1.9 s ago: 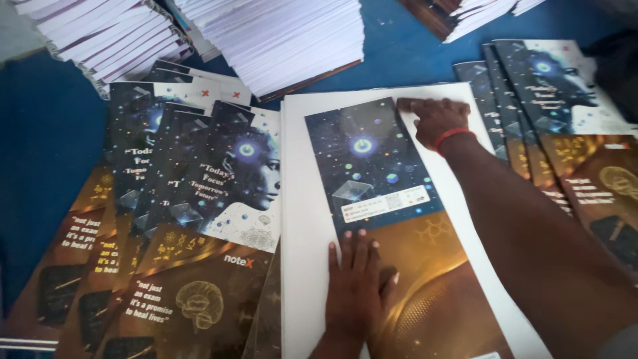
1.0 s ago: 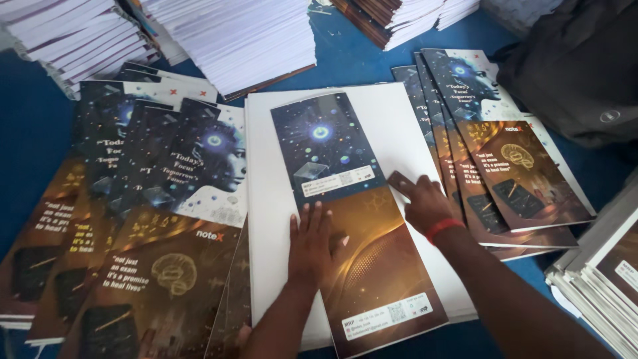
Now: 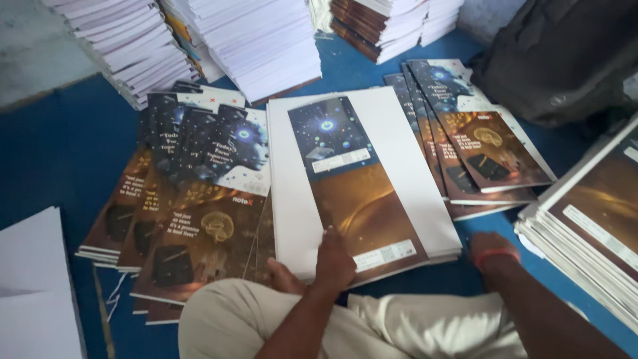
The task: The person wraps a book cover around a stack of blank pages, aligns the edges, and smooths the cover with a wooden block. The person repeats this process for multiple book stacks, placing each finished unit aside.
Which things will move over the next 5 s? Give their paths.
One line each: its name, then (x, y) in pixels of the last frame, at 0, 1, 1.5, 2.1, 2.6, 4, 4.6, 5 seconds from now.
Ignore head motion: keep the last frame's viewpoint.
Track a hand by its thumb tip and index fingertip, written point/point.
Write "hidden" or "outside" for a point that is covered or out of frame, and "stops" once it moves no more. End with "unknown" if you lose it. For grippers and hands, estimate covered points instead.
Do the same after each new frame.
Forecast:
blue and brown printed book cover: (349, 177) (388, 142) (489, 65) (457, 131) (457, 108) stops
blue and brown printed book cover: hidden (370, 192) (370, 192) (370, 192) (370, 192) (378, 166) (365, 130) (343, 132)
left hand: (345, 253)/(337, 228) (325, 241)/(326, 234) (332, 244)/(328, 235) (336, 244)/(333, 236) (338, 246)/(334, 238) (360, 248)/(349, 226) (348, 224)/(340, 213) (344, 195)/(346, 199)
right hand: (475, 252)/(476, 249) (447, 203)/(449, 188) (521, 141)/(526, 114) (457, 181)/(455, 165) (453, 194)/(457, 188) (460, 185)/(463, 167) (360, 211)/(374, 169) (350, 221)/(352, 190)

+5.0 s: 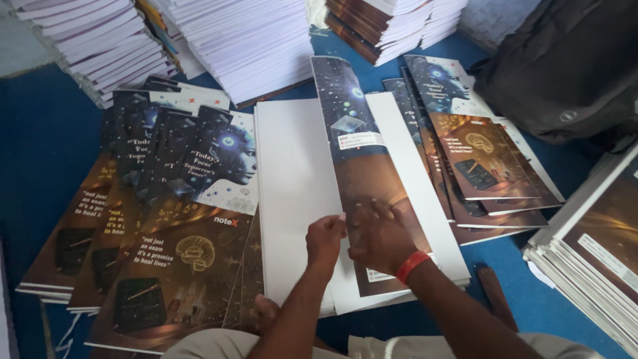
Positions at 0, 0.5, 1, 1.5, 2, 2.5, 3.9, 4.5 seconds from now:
blue and brown printed book cover: (367, 175) (346, 161) (336, 162) (332, 159) (330, 160) (331, 160) (371, 161) (396, 151)
left hand: (343, 217)/(345, 221) (342, 223)/(341, 233) (326, 225)/(314, 221) (315, 214)/(302, 211) (315, 213)/(301, 211) (321, 214)/(304, 207) (341, 214)/(337, 200) (347, 216)/(333, 196)
right hand: (352, 250)/(354, 213) (370, 186)/(367, 164) (355, 199)/(354, 155) (347, 204)/(349, 162) (345, 206)/(348, 163) (345, 207)/(347, 164) (376, 226)/(378, 184) (409, 244)/(405, 207)

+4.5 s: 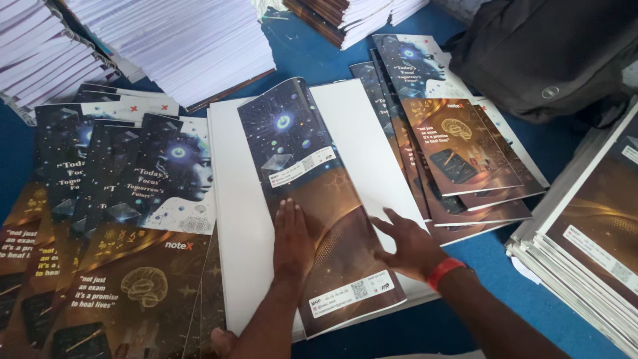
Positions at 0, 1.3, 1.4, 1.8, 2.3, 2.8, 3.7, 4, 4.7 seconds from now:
wooden block: hidden (480, 302) (465, 274) (422, 201) (373, 192) (333, 189) (342, 177) (347, 187) (358, 201)
right hand: (375, 256)/(371, 215) (456, 272)/(459, 270) (443, 255)/(448, 247) (405, 185)/(415, 186) (368, 202)/(369, 195) (337, 211)/(317, 193) (339, 191)/(328, 178) (358, 213)/(338, 187) (363, 218)/(347, 203)

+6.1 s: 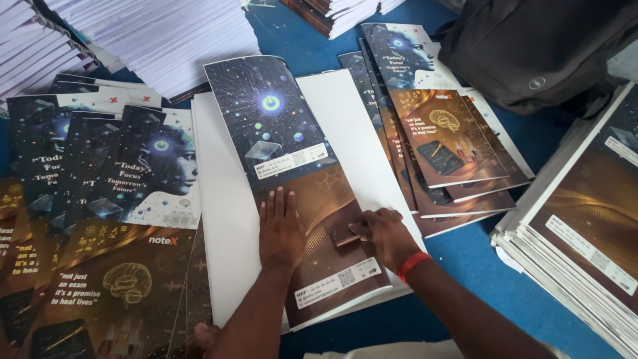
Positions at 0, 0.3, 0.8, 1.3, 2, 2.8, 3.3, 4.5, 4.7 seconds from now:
blue and brown printed book cover: (303, 182) (301, 180) (303, 180) (302, 182) (301, 180) (300, 187) (297, 193) (291, 194) (290, 193)
wooden block: (367, 227) (371, 238) (376, 255) (381, 273) (388, 297) (371, 253) (365, 251) (329, 174) (326, 168)
left hand: (297, 216)/(290, 193) (297, 214)/(291, 192) (298, 215)/(292, 192) (296, 212)/(291, 191) (295, 216)/(290, 195) (293, 222)/(288, 201) (288, 229)/(284, 206) (289, 232)/(276, 209) (290, 232)/(278, 210)
right hand: (363, 244)/(353, 230) (374, 252)/(356, 237) (381, 274)/(362, 256) (389, 279)/(370, 273) (392, 298)/(383, 299) (369, 279)/(360, 248) (366, 289)/(355, 254) (319, 211)/(316, 180) (314, 203)/(313, 173)

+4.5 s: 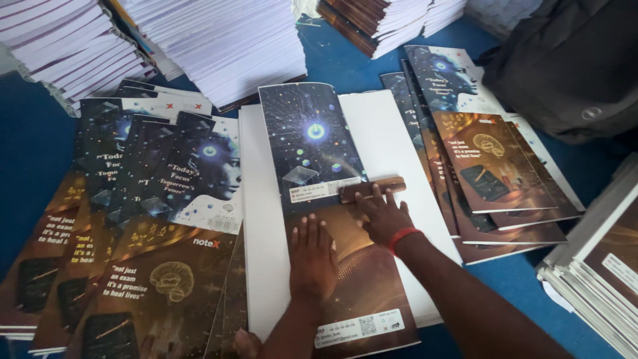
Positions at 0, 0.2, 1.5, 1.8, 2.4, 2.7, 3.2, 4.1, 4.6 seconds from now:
wooden block: (372, 189) (370, 183) (360, 161) (358, 157) (355, 150) (353, 145) (351, 139) (344, 129) (343, 128)
right hand: (360, 226)/(358, 194) (356, 217)/(356, 187) (345, 192)/(345, 165) (344, 188)/(345, 161) (341, 179)/(342, 154) (338, 172)/(339, 148) (339, 167)/(339, 143) (331, 156)/(332, 134) (316, 153)/(323, 140)

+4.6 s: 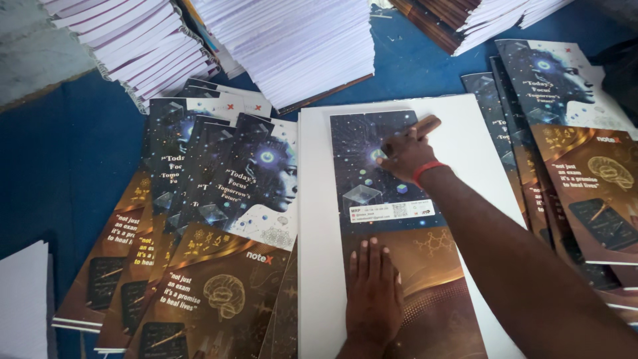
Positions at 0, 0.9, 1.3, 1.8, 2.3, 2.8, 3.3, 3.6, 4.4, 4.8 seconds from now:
blue and brown printed book cover: (395, 230) (394, 231) (394, 231) (393, 230) (399, 231) (407, 242) (409, 243) (407, 242) (408, 244) (422, 236)
wooden block: (412, 136) (406, 134) (404, 146) (423, 191) (471, 248) (511, 300) (542, 326) (567, 345) outside outside
left hand: (395, 278)/(381, 249) (395, 279)/(382, 251) (396, 279)/(384, 251) (396, 279)/(382, 250) (396, 271)/(384, 244) (411, 294)/(386, 252) (408, 330)/(394, 290) (402, 323)/(392, 289) (406, 332)/(393, 293) (410, 327)/(396, 291)
right hand: (377, 164)/(387, 148) (386, 169)/(394, 154) (390, 183)/(396, 168) (416, 234)/(423, 208) (450, 297)/(459, 284) (491, 350)/(502, 344) (539, 351)/(548, 294) (566, 357)/(564, 306) (474, 329)/(492, 313) (489, 302)/(502, 280)

